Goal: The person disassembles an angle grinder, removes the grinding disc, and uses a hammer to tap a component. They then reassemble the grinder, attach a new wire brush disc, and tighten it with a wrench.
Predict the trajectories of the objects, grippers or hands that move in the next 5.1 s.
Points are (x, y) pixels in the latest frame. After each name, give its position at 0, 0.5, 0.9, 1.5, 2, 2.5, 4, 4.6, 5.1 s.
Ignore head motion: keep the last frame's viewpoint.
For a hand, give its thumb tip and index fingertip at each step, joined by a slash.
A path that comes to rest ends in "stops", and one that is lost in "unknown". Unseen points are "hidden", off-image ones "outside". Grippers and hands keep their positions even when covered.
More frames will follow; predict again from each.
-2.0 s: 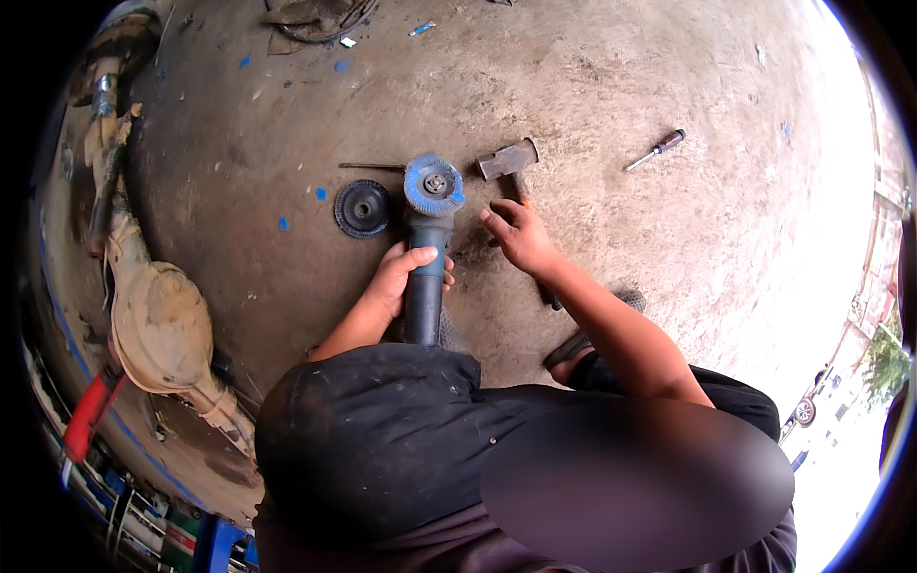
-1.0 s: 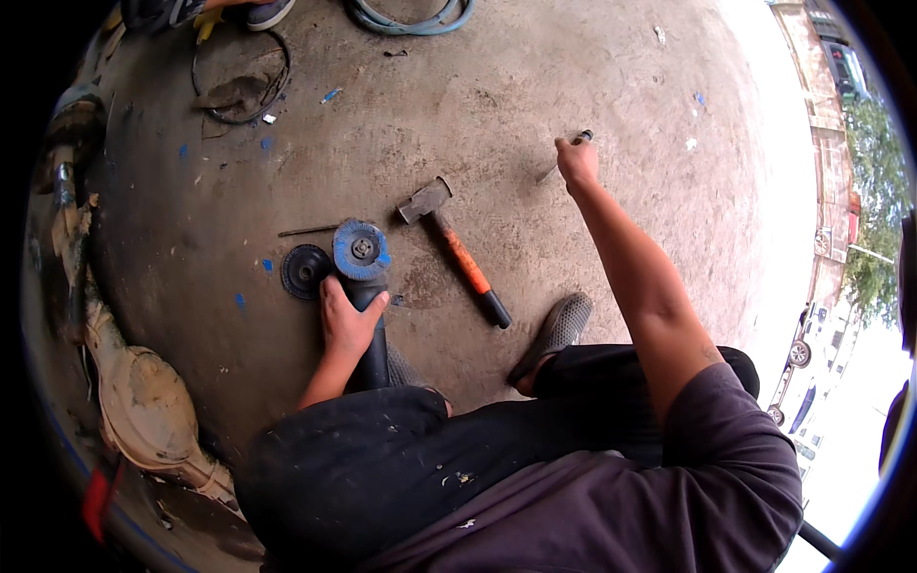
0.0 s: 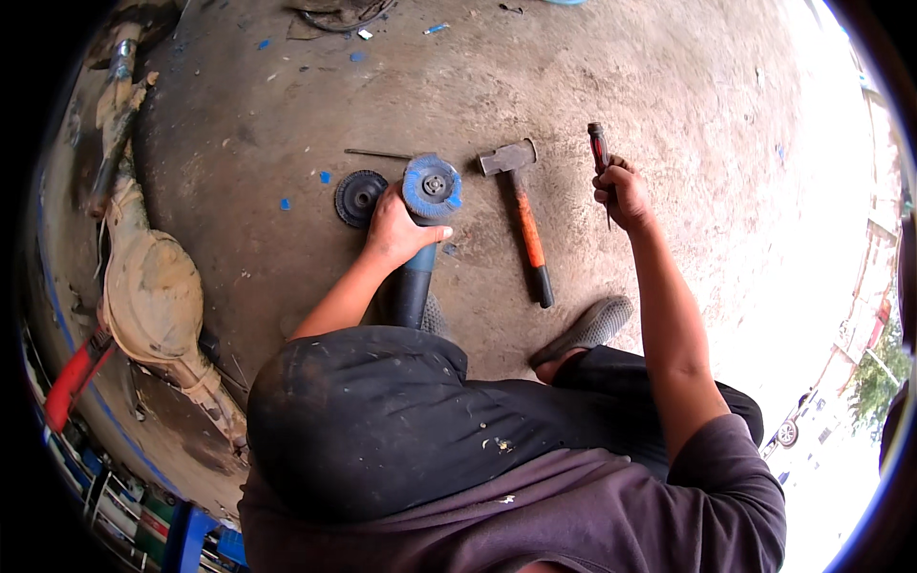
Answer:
blue angle grinder with flap disc: (421, 241) (403, 252) (399, 246) (394, 254) (349, 231) (362, 196) (488, 367) (503, 325) (459, 392)
screwdriver with red and black handle: (602, 169) (531, 204) (510, 200) (510, 195) (507, 211) (554, 170) stops
left hand: (446, 230)/(426, 188) (398, 252)/(416, 186) (388, 239)/(408, 185) (386, 254)/(403, 187) (336, 266)/(371, 135) (396, 55)/(377, 36) (586, 427)/(479, 313) (626, 458)/(650, 354) unknown
right hand: (601, 172)/(604, 170) (499, 211)/(508, 196) (502, 212)/(514, 186) (521, 209)/(530, 183) (529, 196)/(529, 186) (533, 146)/(478, 138) (488, 122)/(405, 164) (483, 108)/(380, 143) (591, 145)/(501, 149)

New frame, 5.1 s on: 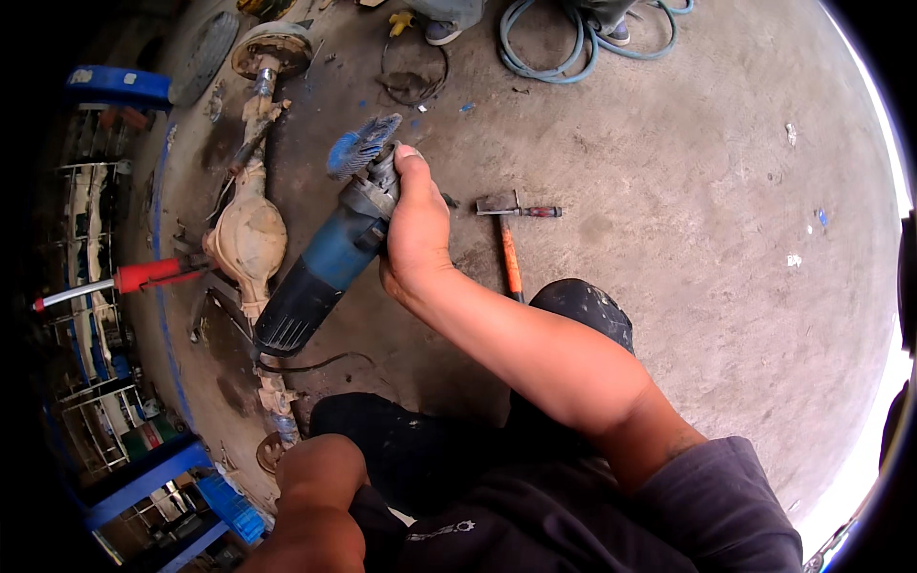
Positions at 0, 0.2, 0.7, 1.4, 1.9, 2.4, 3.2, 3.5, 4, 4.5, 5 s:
blue angle grinder with flap disc: (344, 244) (377, 239) (358, 294) (324, 311) (329, 299) (352, 293) (365, 304) (367, 303) (363, 310) (359, 308) (350, 293)
left hand: outside outside (326, 354)/(295, 234) (321, 355)/(251, 270) (325, 348)/(267, 261) (323, 307)/(285, 253) (299, 279)/(316, 279) (275, 284)/(293, 292) (336, 312)/(307, 292) (317, 308)/(311, 328) (286, 305)/(309, 325)
right hand: (412, 150)/(383, 156) (408, 160)/(378, 165) (352, 259)/(384, 218) (330, 327)/(334, 249) (325, 306)/(345, 246) (347, 258)/(384, 215) (340, 278)/(388, 222) (342, 280)/(389, 218) (340, 271)/(393, 216) (336, 301)/(375, 234) (343, 315)/(363, 243)

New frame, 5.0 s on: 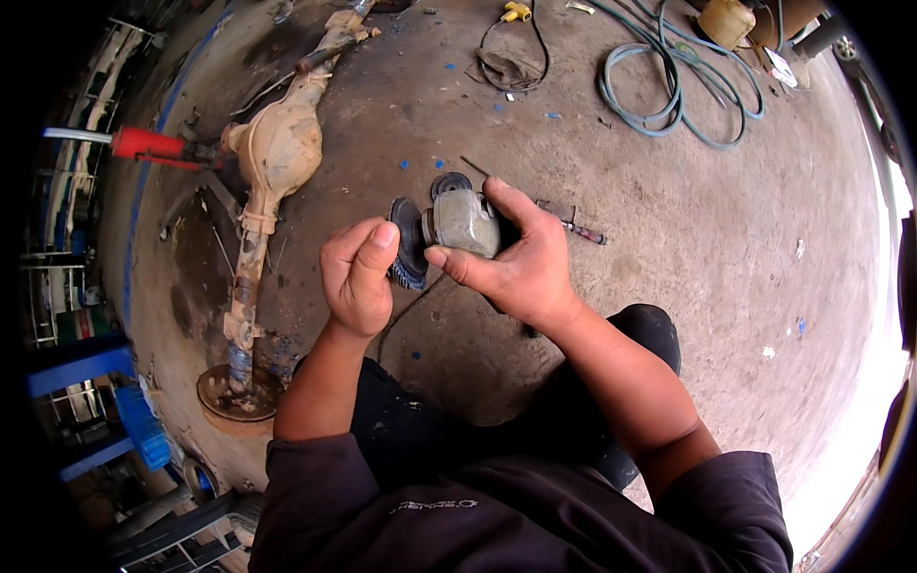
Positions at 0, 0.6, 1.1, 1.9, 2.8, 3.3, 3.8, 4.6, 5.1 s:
blue angle grinder with flap disc: (461, 236) (472, 263) (458, 276) (468, 258) (461, 269) (461, 271) (464, 274) (464, 267) (477, 252)
left hand: (386, 220)/(389, 255) (353, 182)/(382, 200) (423, 236)/(400, 159) (408, 239)/(414, 170) (429, 247)/(421, 180) (426, 243)/(420, 181) (425, 237)/(418, 183) (424, 241)/(416, 175) (494, 307)/(498, 247)
right hand: (438, 258)/(482, 192) (482, 188)/(495, 181) (474, 179)/(461, 194) (443, 218)/(484, 190) (456, 213)/(478, 198) (455, 214)/(481, 199) (453, 217)/(482, 199) (458, 209)/(482, 191) (510, 163)/(486, 169)

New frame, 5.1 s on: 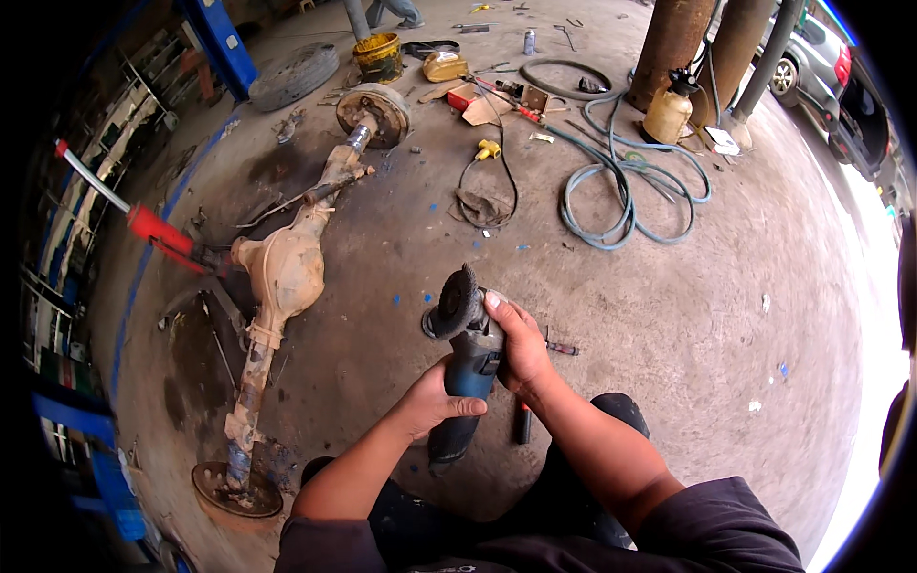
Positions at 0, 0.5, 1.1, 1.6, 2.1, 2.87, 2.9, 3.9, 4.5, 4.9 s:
blue angle grinder with flap disc: (468, 367) (468, 368) (467, 368) (466, 370) (462, 391) (460, 395) (461, 397) (469, 368) (440, 391) (437, 404)
left hand: (485, 406)/(484, 363) (491, 402)/(487, 377) (484, 404)/(483, 377) (479, 396)/(478, 380) (433, 351)/(426, 321) (445, 355)/(425, 342) (446, 354)/(426, 341) (485, 386)/(479, 365) (451, 400)/(430, 394) (451, 408)/(428, 404)
right hand: (490, 297)/(472, 302) (491, 301)/(474, 305) (504, 295)/(473, 311) (502, 294)/(472, 311) (491, 308)/(459, 323) (488, 314)/(460, 332) (489, 314)/(461, 331) (497, 315)/(489, 317) (521, 347)/(525, 329) (533, 399)/(537, 376)

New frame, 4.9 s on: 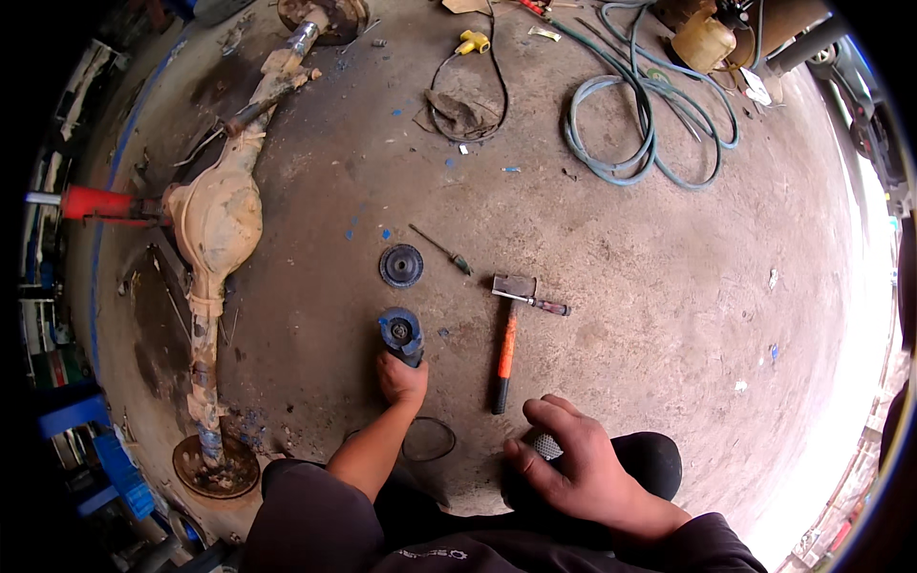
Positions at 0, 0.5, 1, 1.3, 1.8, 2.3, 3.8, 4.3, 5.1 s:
blue angle grinder with flap disc: (404, 355) (399, 356) (303, 463) (284, 557) (255, 360) hidden hidden hidden outside
left hand: (420, 360)/(394, 356) (419, 361)/(392, 353) (326, 507)/(285, 462) outside/(272, 563) (304, 471)/(260, 410) unknown
right hand: (512, 452)/(521, 413) (464, 515)/(476, 484) (598, 549)/(601, 530) (687, 562)/(687, 553) (819, 434)/(800, 435) (819, 131)/(813, 154) outside outside outside

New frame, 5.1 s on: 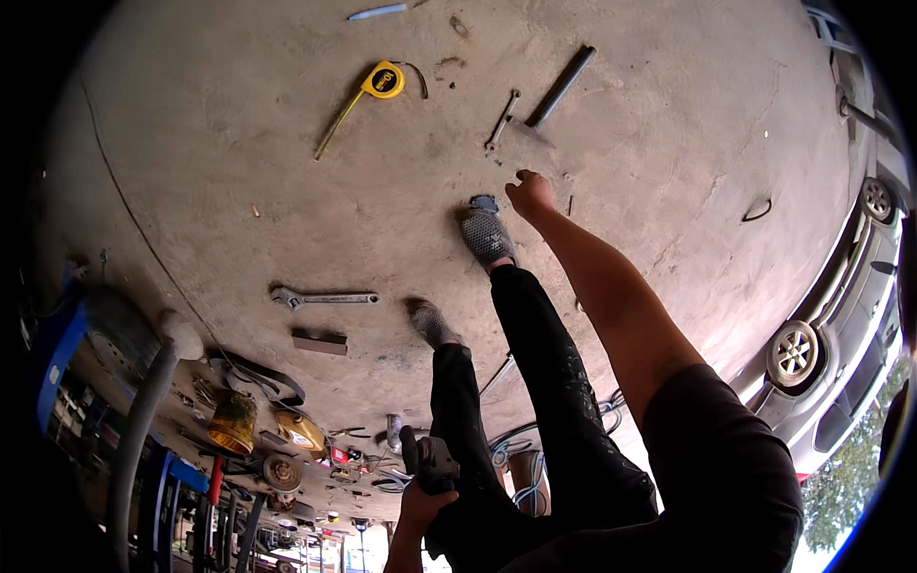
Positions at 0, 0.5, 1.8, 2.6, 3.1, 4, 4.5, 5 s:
blue angle grinder with flap disc: (434, 470) (463, 467) outside hidden hidden hidden hidden hidden
left hand: (455, 495)/(442, 476) (483, 494)/(469, 473) outside unknown
right hand: (507, 186)/(518, 174) (501, 130)/(504, 131) unknown

